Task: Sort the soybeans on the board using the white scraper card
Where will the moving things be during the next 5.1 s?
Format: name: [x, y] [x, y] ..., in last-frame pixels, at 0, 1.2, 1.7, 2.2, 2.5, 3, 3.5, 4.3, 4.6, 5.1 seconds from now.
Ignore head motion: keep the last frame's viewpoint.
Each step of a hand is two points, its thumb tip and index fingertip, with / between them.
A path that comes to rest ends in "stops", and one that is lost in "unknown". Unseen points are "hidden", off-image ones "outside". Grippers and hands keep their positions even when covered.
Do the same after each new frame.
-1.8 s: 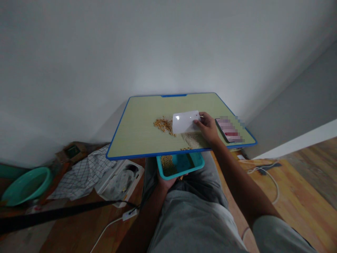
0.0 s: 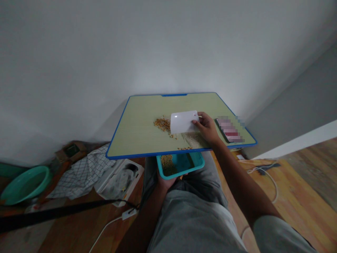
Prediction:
white scraper card: [185, 122] [186, 126] [188, 125] [187, 126] [186, 124] [183, 128] [183, 122] [181, 125] [191, 125] [194, 128]
right hand: [192, 121]/[194, 118] [192, 123]/[195, 119] [194, 122]/[197, 118] [194, 122]/[196, 118] [193, 121]/[195, 118] [190, 125]/[191, 121] [190, 122]/[192, 118] [189, 124]/[189, 119] [198, 124]/[201, 121] [201, 126]/[202, 120]

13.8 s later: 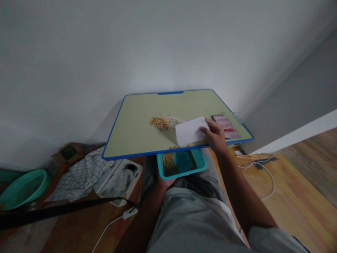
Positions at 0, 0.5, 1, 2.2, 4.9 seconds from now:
white scraper card: [191, 131] [190, 131] [188, 131] [184, 132] [195, 131]
right hand: [199, 127]/[199, 120] [199, 127]/[198, 120] [196, 129]/[195, 121] [192, 130]/[192, 122] [204, 127]/[205, 121]

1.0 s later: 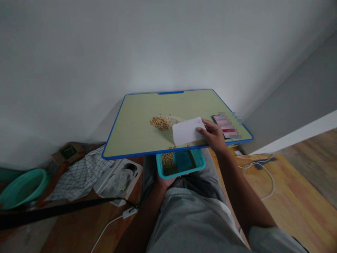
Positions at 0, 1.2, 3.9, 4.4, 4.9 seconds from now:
white scraper card: [188, 131] [184, 131] [195, 131] [201, 131] [201, 130]
right hand: [197, 128]/[196, 121] [192, 130]/[192, 121] [205, 127]/[205, 121] [210, 126]/[211, 119] [210, 126]/[211, 120]

